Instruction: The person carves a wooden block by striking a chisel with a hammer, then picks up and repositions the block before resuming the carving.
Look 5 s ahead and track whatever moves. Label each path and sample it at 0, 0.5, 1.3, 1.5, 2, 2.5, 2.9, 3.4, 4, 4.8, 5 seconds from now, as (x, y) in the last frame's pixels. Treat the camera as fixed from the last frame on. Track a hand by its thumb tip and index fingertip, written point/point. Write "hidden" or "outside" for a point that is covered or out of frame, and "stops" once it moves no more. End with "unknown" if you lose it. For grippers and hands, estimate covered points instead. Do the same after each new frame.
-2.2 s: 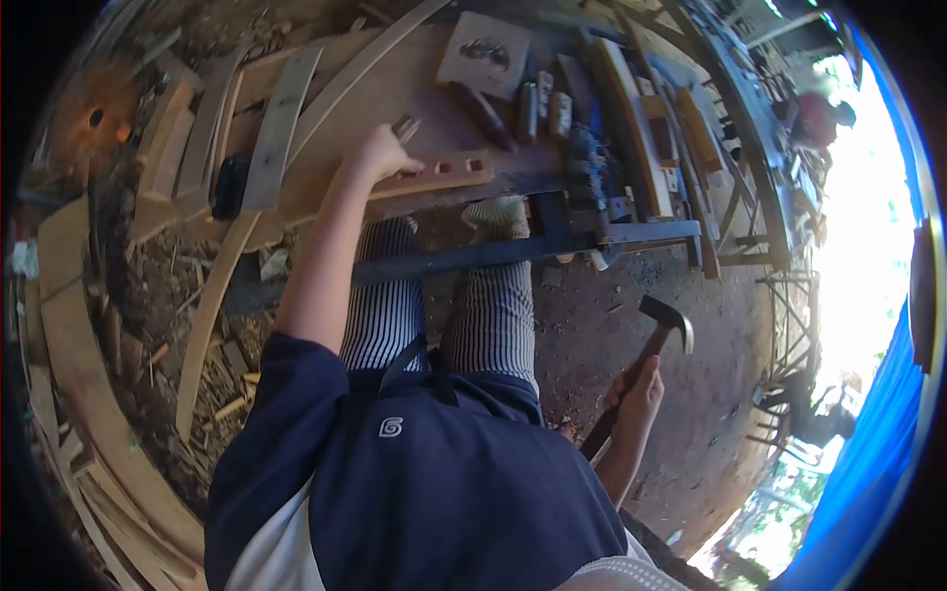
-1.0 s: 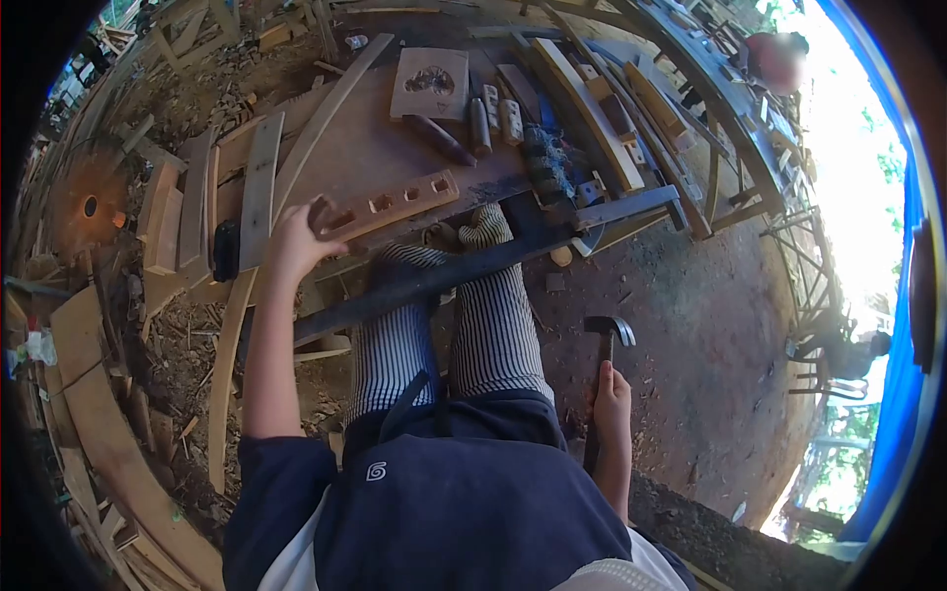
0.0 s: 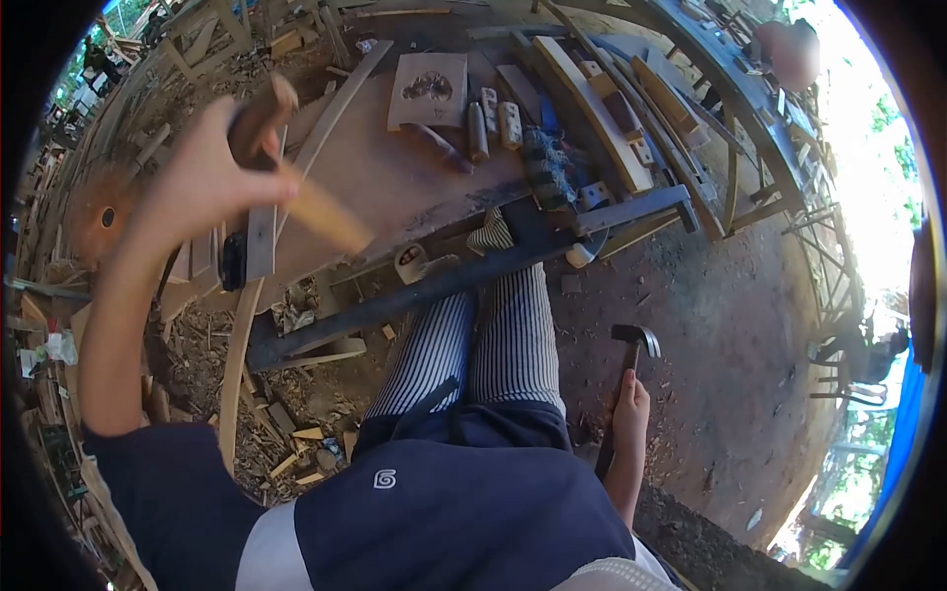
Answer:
claw hammer: (626, 381) (616, 355) (572, 335) (564, 327) (455, 337) (421, 334) (413, 328) (416, 326) (437, 324) (456, 323) (453, 324)
wooden-handled chisel: (254, 130) (192, 187) (341, 272) (364, 306) (433, 360) (413, 358) (401, 362) (399, 361) (396, 367) (412, 362) (416, 360)
long wooden block with square holes: (318, 210) (299, 150) (374, 197) stops
left hand: (275, 187)/(262, 130) (251, 177)/(224, 172) (374, 263)/(350, 249) (392, 291)/(367, 270) (455, 369)/(442, 347) unknown
right hand: (634, 369)/(619, 393) (623, 344)/(611, 369) (569, 338)/(568, 355) (547, 337)/(560, 344) (431, 391)/(435, 333) (416, 363)/(428, 345) (405, 364)/(416, 344) (400, 366)/(415, 338) (419, 367)/(432, 340) (436, 362)/(449, 338) (435, 364)/(448, 340)

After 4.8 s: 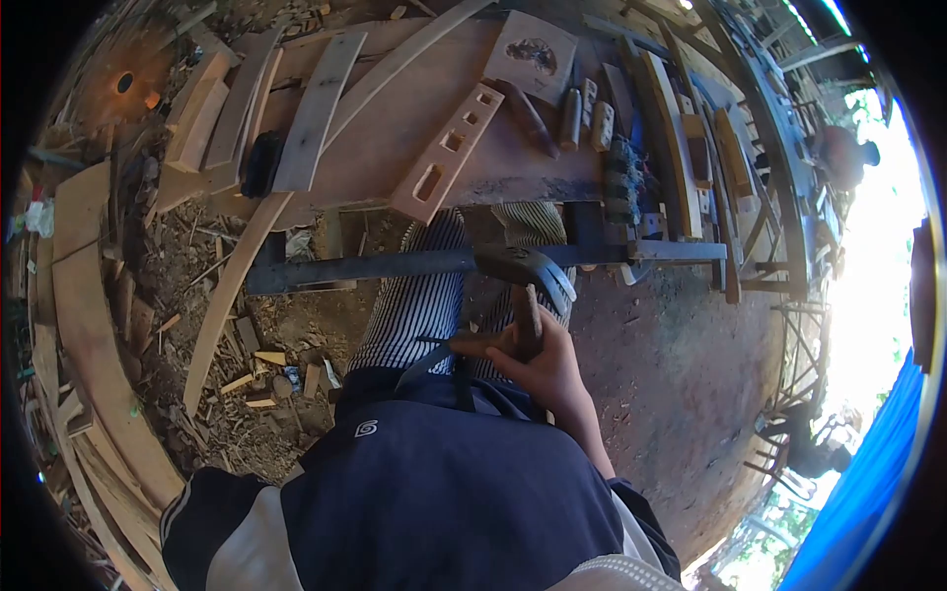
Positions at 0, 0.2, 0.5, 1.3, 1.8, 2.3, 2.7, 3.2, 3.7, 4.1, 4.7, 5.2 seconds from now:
claw hammer: (527, 318) (526, 318) (526, 318) (558, 313) (556, 324) (565, 317) (569, 310) (564, 316) (555, 304) (550, 299) (530, 264) (528, 305)
wooden-handled chisel: (468, 344) (475, 344) (474, 341) (481, 333) (481, 341) (486, 338) (522, 332) (485, 338) (480, 329) (475, 328) (476, 316) (491, 336)
left hand: (348, 448)/(344, 441) (347, 433)/(343, 426) (457, 362)/(456, 309) (436, 187)/(441, 180) outside/(592, 590) (584, 555)/(637, 547) (635, 551)/(674, 530) (561, 577)/(581, 543) (671, 539)/(700, 502) (653, 563)/(700, 539) (637, 558)/(647, 538) (502, 348)/(498, 313)
right hand: (494, 352)/(514, 330) (495, 354)/(514, 333) (494, 353)/(515, 327) (517, 343)/(533, 318) (520, 353)/(542, 329) (529, 351)/(543, 328) (534, 343)/(549, 322) (527, 350)/(543, 325) (521, 334)/(537, 308) (519, 331)/(535, 306) (525, 316)/(524, 283) (497, 360)/(510, 314)

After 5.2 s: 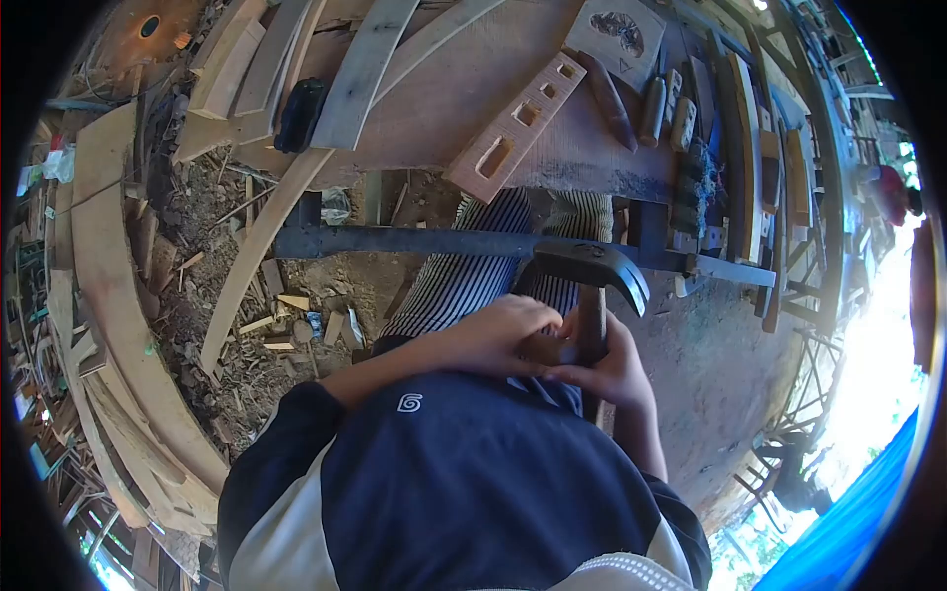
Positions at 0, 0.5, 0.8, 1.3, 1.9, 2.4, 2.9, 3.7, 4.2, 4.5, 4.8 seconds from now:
claw hammer: (590, 322) (695, 330) (675, 314) (683, 300) (684, 294) (743, 281) (751, 252) (760, 327) (770, 326) (791, 345) (802, 366)
wooden-handled chisel: (545, 347) (646, 260) (630, 173) (633, 149) (633, 130) (635, 119) (623, 120) (637, 132) (635, 122) (633, 116) (635, 112)
left hand: (553, 361)/(555, 323) (654, 277)/(662, 230) (659, 220)/(671, 191) (665, 188)/(675, 148) (675, 164)/(671, 128) (674, 147)/(665, 112) (663, 145)/(654, 117) (675, 164)/(671, 130) (680, 150)/(669, 121) (682, 138)/(666, 110) (682, 133)/(666, 103)
right hand: (548, 377)/(568, 327) (696, 326)/(680, 321) (668, 310)/(657, 308) (678, 295)/(670, 297) (678, 289)/(669, 291) (775, 269)/(755, 246) (770, 224)/(744, 232) (813, 300)/(787, 292) (827, 298)/(805, 284) (847, 328)/(831, 302) (861, 355)/(852, 327)

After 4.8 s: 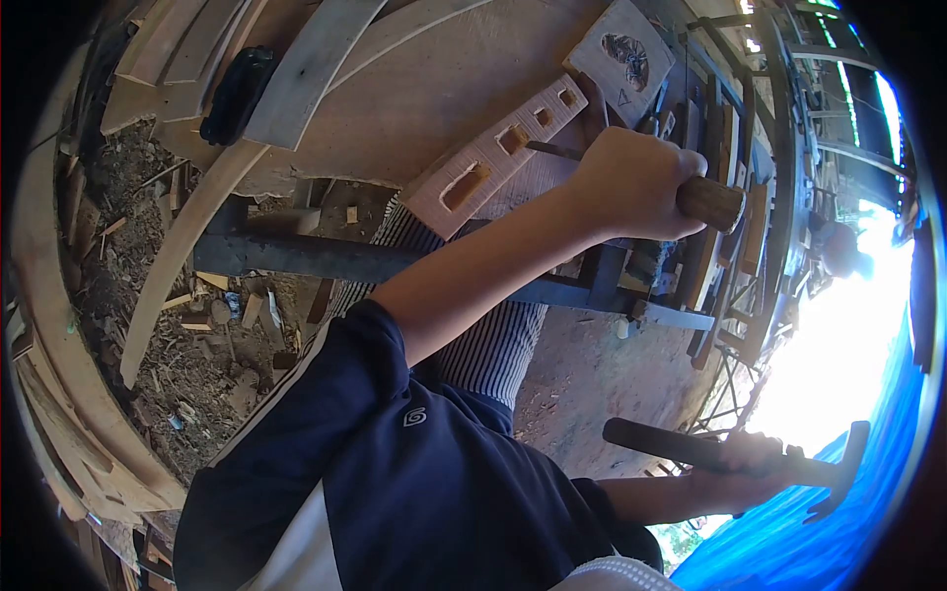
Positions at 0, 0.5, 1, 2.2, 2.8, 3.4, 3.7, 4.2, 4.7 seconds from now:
claw hammer: (740, 458) (733, 454) (719, 432) (701, 349) (735, 399) (678, 471) (665, 478) (660, 482) (648, 485)
wooden-handled chisel: (645, 180) (646, 186) (645, 187) (642, 182) (634, 187) (599, 210) (580, 161) (475, 83) (461, 93)
long wooden block with square holes: (499, 154) (499, 154) (499, 154) (499, 154) (499, 154) (499, 154) (499, 154) (477, 137) (486, 145)
left hand: (689, 221)/(683, 183) (689, 226)/(685, 190) (688, 228)/(683, 194) (682, 216)/(680, 185) (677, 219)/(675, 187) (620, 246)/(634, 233) (599, 188)/(581, 147) (507, 131)/(475, 92) (495, 144)/(450, 97)
right hand: (793, 463)/(791, 436) (783, 463)/(784, 431) (767, 426)/(766, 400) (725, 319)/(705, 309) (797, 361)/(774, 355) (731, 457)/(719, 445) (713, 466)/(702, 456) (698, 473)/(689, 464) (689, 476)/(682, 468)

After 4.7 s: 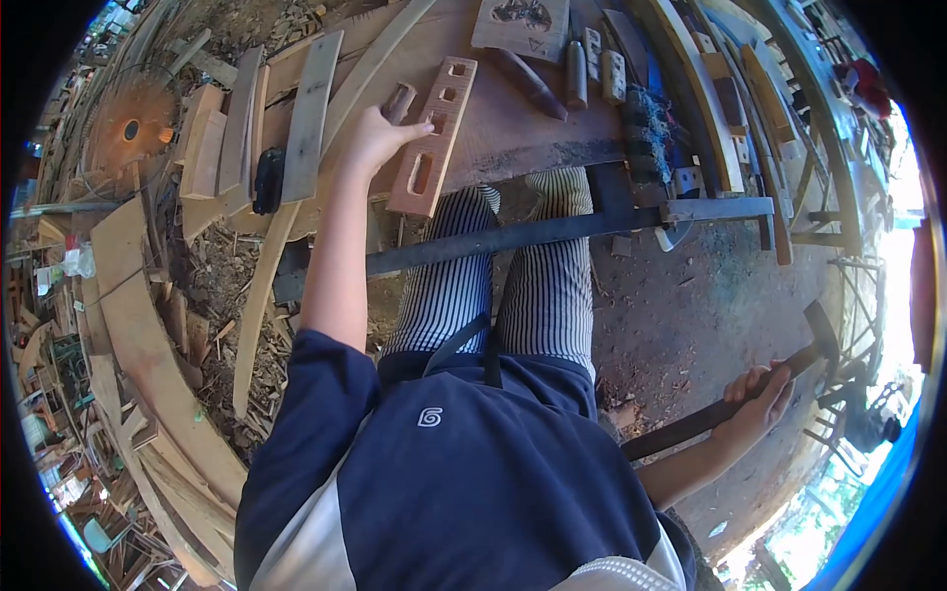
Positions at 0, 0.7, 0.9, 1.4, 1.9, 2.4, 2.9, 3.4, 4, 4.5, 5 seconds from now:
claw hammer: (740, 399) (738, 391) (740, 395) (737, 394) (740, 381) (734, 377) (731, 330) (705, 310) (698, 310) (699, 310) (725, 298)
wooden-handled chisel: (392, 112) (377, 240) (370, 210) (368, 238) (393, 250) (318, 163) (377, 75) (405, 70) (411, 63) (413, 61) (510, 77)
left hand: (429, 131)/(395, 119) (404, 200)/(390, 206) (396, 199)/(371, 189) (384, 188)/(378, 200) (413, 216)/(412, 220) (354, 163)/(347, 161) (417, 69)/(405, 61) (437, 68)/(434, 61) (445, 59)/(439, 53) (447, 59)/(441, 54) (535, 74)/(527, 69)
right hand: (786, 369)/(776, 363) (783, 357)/(772, 357) (785, 361)/(774, 359) (785, 361)/(773, 359) (782, 345)/(768, 345) (779, 337)/(765, 336) (761, 293)/(748, 295) (721, 283)/(713, 286) (708, 284)/(701, 287) (710, 287)/(703, 290) (745, 268)/(735, 265)

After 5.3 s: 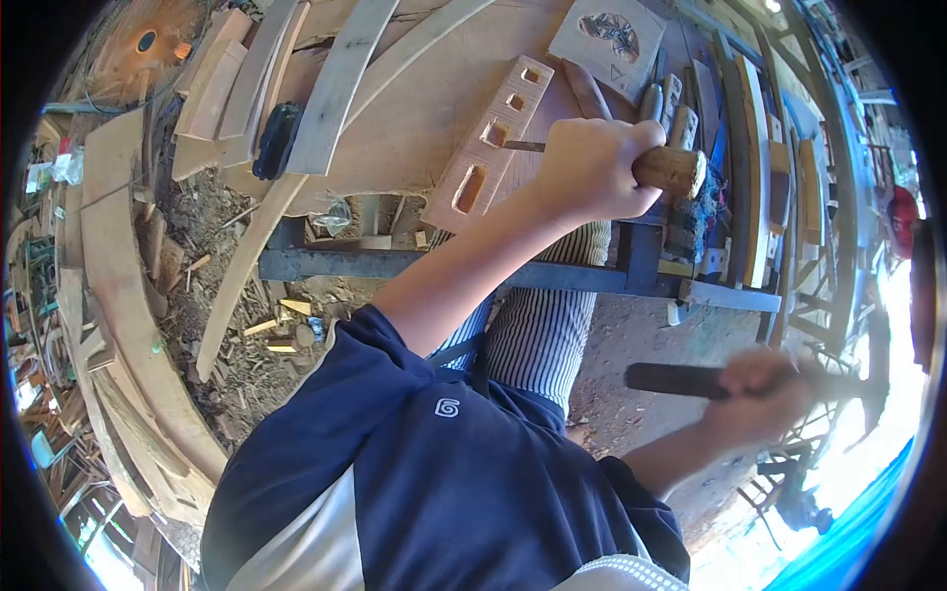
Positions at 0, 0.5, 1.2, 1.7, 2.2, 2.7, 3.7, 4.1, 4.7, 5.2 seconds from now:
claw hammer: (769, 384) (711, 310) (715, 369) (728, 381) (753, 407) (777, 404) (696, 392) (660, 394) (647, 388) (647, 388)
wooden-handled chisel: (610, 160) (608, 164) (610, 170) (610, 171) (604, 147) (604, 154) (599, 216) (435, 154) (491, 125) (493, 114)
left hand: (653, 181)/(651, 147) (650, 179)/(646, 159) (650, 194)/(653, 167) (655, 183)/(650, 167) (652, 158)/(642, 144) (654, 164)/(647, 146) (623, 255)/(654, 226) (453, 165)/(429, 149) (506, 156)/(486, 118) (499, 140)/(490, 127)
right hand: (786, 368)/(767, 353) (715, 303)/(704, 293) (756, 354)/(744, 334) (757, 369)/(747, 351) (801, 400)/(788, 370) (833, 404)/(818, 365) (715, 371)/(709, 371) (666, 380)/(663, 384) (646, 380)/(644, 382) (644, 382)/(643, 384)

